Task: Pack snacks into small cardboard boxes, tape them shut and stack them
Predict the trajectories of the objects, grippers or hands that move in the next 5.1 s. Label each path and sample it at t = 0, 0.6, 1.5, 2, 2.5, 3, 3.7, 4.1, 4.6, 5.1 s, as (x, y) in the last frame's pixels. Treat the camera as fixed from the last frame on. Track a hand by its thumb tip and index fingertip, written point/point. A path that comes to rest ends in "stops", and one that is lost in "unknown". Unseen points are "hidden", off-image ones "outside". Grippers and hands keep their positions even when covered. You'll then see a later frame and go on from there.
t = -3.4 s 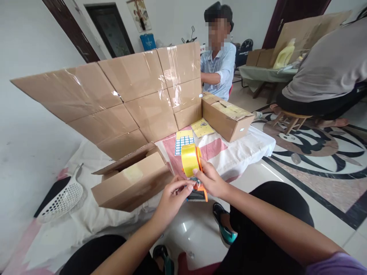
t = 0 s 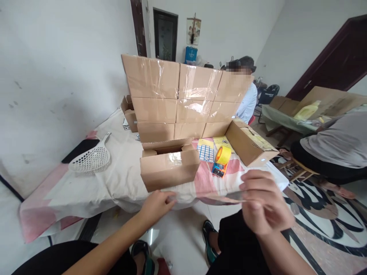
small cardboard box: (169, 166) (171, 170) (174, 168) (171, 170) (174, 166) (173, 167) (172, 167) (169, 165) (173, 165) (261, 191)
strip of clear tape: (206, 199) (180, 154) (174, 157) (173, 158) (178, 151) (174, 158) (174, 157) (174, 155) (174, 155) (270, 181)
left hand: (176, 200)/(178, 195) (165, 158)/(167, 150) (169, 174)/(171, 164) (168, 174)/(168, 167) (169, 173)/(168, 167) (165, 173)/(169, 158) (165, 172)/(174, 164) (167, 172)/(177, 166) (166, 172)/(178, 167) (176, 182)/(188, 180)

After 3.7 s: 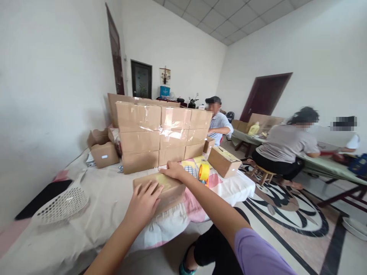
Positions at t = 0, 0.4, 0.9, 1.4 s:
small cardboard box: (161, 192) (158, 190) (163, 189) (240, 193)
strip of clear tape: (162, 181) (162, 179) (162, 179) (238, 184)
left hand: (156, 196)/(163, 187) (159, 195)/(167, 187) (158, 196)/(168, 188) (167, 205)/(178, 199)
right hand: (158, 171)/(166, 169) (160, 168)/(169, 169) (176, 199)/(182, 171) (257, 214)/(267, 196)

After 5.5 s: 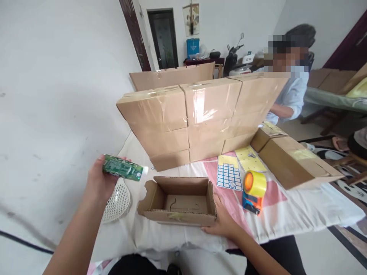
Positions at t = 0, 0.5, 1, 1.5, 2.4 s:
small cardboard box: (179, 202) (179, 218) (178, 210) (172, 219) (173, 214)
green and white pouch with cap: (123, 168) (160, 234) (157, 219) (186, 216) (183, 216)
left hand: (104, 153)/(114, 157) (166, 202)/(151, 210) (153, 186)/(160, 195) (184, 213)/(178, 209) (134, 251)/(130, 213)
right hand: (203, 231)/(205, 192) (205, 234)/(209, 190) (203, 235)/(207, 192) (203, 237)/(205, 192) (206, 234)/(209, 199)

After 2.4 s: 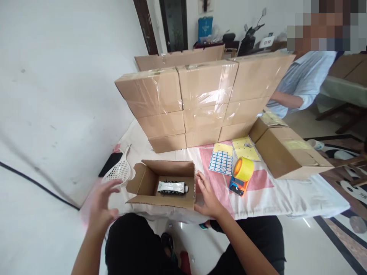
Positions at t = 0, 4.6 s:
orange tape dispenser with yellow roll: (241, 176) (266, 187)
small cardboard box: (163, 185) (173, 202)
left hand: (127, 203)/(127, 178) (191, 212)/(186, 197)
right hand: (190, 204)/(196, 176) (274, 179)/(266, 176)

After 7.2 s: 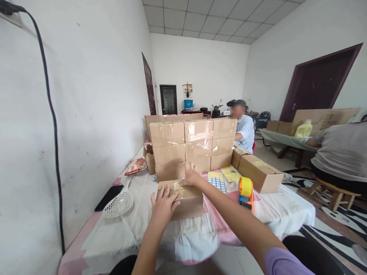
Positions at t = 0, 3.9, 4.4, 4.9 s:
small cardboard box: (180, 199) (266, 178) stops
small cardboard box: (150, 160) (175, 197) (180, 208) (178, 205)
left hand: (175, 200)/(178, 190) (147, 190)/(151, 193) (151, 171)/(149, 175) (127, 160)/(128, 161)

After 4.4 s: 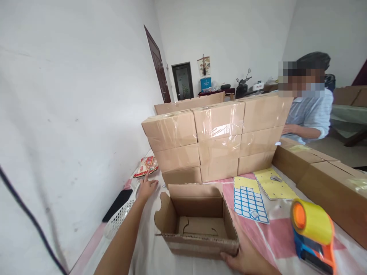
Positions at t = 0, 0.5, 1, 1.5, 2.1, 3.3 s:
small cardboard box: (196, 222) (196, 221) (185, 248) (192, 255) (199, 243) (205, 250)
red and white snack packet: (146, 167) (138, 169) (177, 210) (201, 229) (199, 235) hidden
left hand: (158, 178)/(157, 181) (122, 171)/(125, 170) (137, 216)/(137, 212) (181, 234)/(175, 218) (182, 247)/(185, 237) (175, 237)/(180, 222)
right hand: (224, 251)/(228, 208) (223, 252)/(226, 207) outside/(224, 222) outside/(219, 236) outside/(231, 219) (223, 241)/(216, 219)

